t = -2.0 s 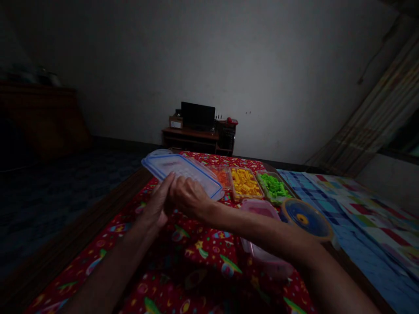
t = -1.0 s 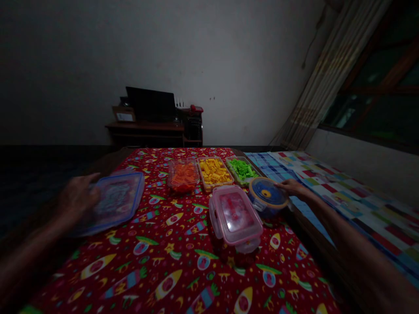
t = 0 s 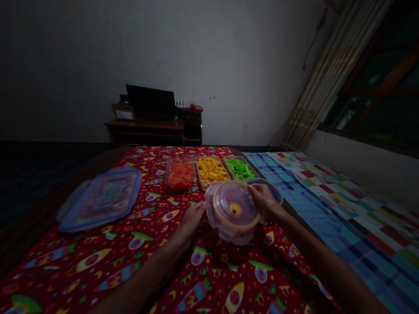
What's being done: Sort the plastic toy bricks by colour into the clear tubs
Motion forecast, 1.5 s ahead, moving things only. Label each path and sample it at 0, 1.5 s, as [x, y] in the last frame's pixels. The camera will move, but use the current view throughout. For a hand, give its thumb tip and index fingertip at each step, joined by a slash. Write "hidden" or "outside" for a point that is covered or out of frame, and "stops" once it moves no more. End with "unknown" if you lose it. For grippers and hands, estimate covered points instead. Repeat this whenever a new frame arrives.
pink rectangular lid: [230, 218] [87, 197]
round lid with yellow valve: [236, 205] [85, 195]
clear rounded rectangular tub: [234, 237] [226, 212]
left hand: [210, 202]/[211, 211] [118, 189]/[126, 179]
right hand: [249, 185]/[250, 195] [205, 177]/[209, 187]

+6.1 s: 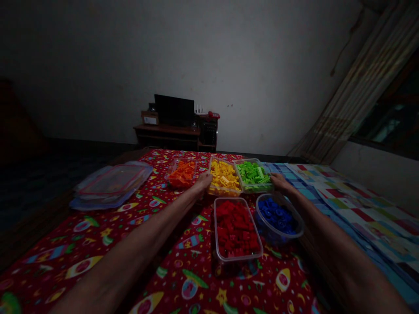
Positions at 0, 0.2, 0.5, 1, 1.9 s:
clear rectangular tub: [224, 179] [220, 172] [162, 198] [112, 237] [135, 227]
clear rectangular tub: [253, 177] [255, 169] [229, 178] [174, 218] [164, 208]
yellow toy bricks: [224, 178] [220, 170] [164, 194] [123, 230] [132, 252]
green toy bricks: [253, 175] [255, 167] [228, 175] [173, 211] [162, 210]
left hand: [217, 175]/[220, 172] [206, 167]/[208, 158] [140, 188]/[147, 173] [116, 219]/[110, 200] [137, 255]/[119, 227]
right hand: [265, 174]/[263, 179] [269, 168]/[265, 173] [249, 174]/[242, 179] [193, 205]/[193, 198] [161, 242]/[150, 220]

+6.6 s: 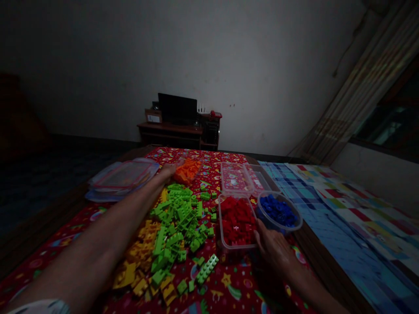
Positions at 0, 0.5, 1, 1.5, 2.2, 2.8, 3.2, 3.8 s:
clear tub with white labels: hidden hidden hidden [136, 203] [137, 205] [125, 200] [132, 198] [160, 182]
clear rounded rectangular tub: [238, 223] [239, 222] [210, 211] [177, 192] [177, 197] [193, 186] [210, 187] [244, 204]
orange toy bricks: hidden hidden hidden hidden [135, 217] [132, 225] [128, 227] [136, 223]
red toy bricks: [237, 222] [237, 223] [202, 218] [155, 243] [154, 237] [167, 233] stops
right hand: [257, 234]/[252, 227] [255, 226]/[259, 233] [227, 202]/[227, 205] [167, 211]/[172, 186] [173, 217]/[167, 203] [194, 204]/[188, 188] [211, 202]/[211, 182] [267, 216]/[265, 202]

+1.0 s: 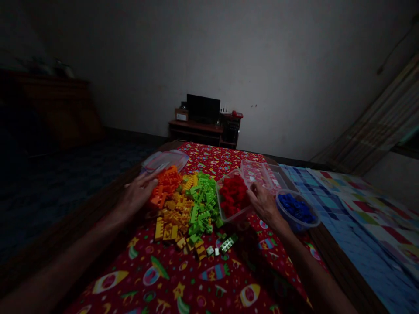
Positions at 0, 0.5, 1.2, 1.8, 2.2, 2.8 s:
clear tub with white labels: hidden [180, 181] [181, 183] [177, 176] [183, 175] [204, 165]
clear rounded rectangular tub: [234, 196] [209, 177] [209, 181] [222, 173] [236, 175] [264, 195]
orange toy bricks: hidden hidden [180, 191] [182, 194] [182, 194] [189, 191]
red toy bricks: [233, 195] [203, 205] [201, 201] [211, 199] stops
right hand: [249, 191]/[249, 194] [201, 190]/[205, 172] [205, 196]/[202, 185] [221, 189]/[219, 175] [237, 188]/[238, 172] [285, 206]/[283, 196]

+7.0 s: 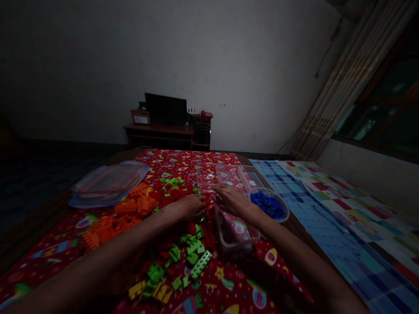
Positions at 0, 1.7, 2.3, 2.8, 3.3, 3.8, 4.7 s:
clear tub with white labels: [234, 222] [233, 231] stops
round clear tub: [268, 207] [252, 188] [175, 188] [175, 182] [172, 179] [162, 181] [168, 170]
blue toy bricks: [267, 205] [252, 186] [175, 189] [169, 191] [169, 205] [174, 215] [170, 215]
left hand: [205, 211]/[206, 212] [187, 273]/[197, 262] [162, 214]/[168, 202] [180, 204]/[182, 189] unknown
right hand: [215, 204]/[211, 195] [264, 177]/[257, 177] [188, 172]/[186, 168] [181, 177]/[179, 170] [170, 183]/[160, 175] [159, 196]/[142, 191] [174, 180]/[157, 172]

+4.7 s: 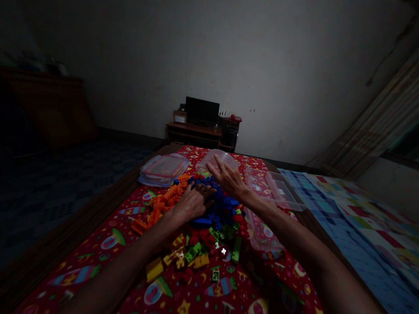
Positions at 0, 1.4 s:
left hand: [212, 201]/[217, 192] [203, 200]/[204, 195]

